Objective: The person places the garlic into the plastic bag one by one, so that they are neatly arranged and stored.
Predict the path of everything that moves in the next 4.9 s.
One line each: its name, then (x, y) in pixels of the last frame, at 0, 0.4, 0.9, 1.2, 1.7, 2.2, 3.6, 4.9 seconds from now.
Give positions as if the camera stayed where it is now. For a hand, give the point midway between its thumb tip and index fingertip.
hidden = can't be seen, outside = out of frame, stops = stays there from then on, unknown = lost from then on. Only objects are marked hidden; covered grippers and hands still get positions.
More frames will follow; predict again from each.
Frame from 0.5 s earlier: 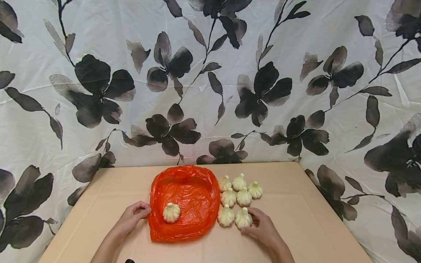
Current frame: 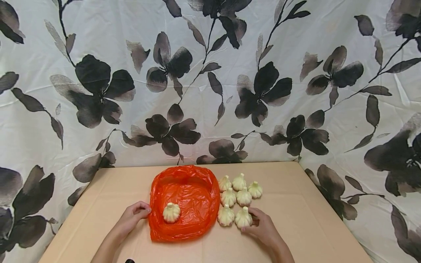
white garlic bulb: (243, 218) (244, 216) (244, 212) (242, 210) (241, 204) (237, 202) (230, 197) (214, 192)
right hand: (242, 220) (243, 217) (242, 213) (241, 212) (240, 206) (236, 203) (227, 198) (211, 193)

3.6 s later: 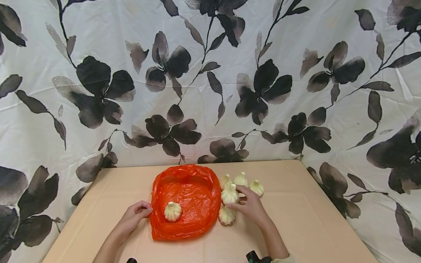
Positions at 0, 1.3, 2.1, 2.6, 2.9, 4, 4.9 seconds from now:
white garlic bulb: (230, 195) (214, 190) (206, 190) (199, 190) (196, 192) (189, 193) (186, 193)
right hand: (228, 197) (211, 191) (203, 191) (197, 191) (194, 192) (188, 194) (184, 193)

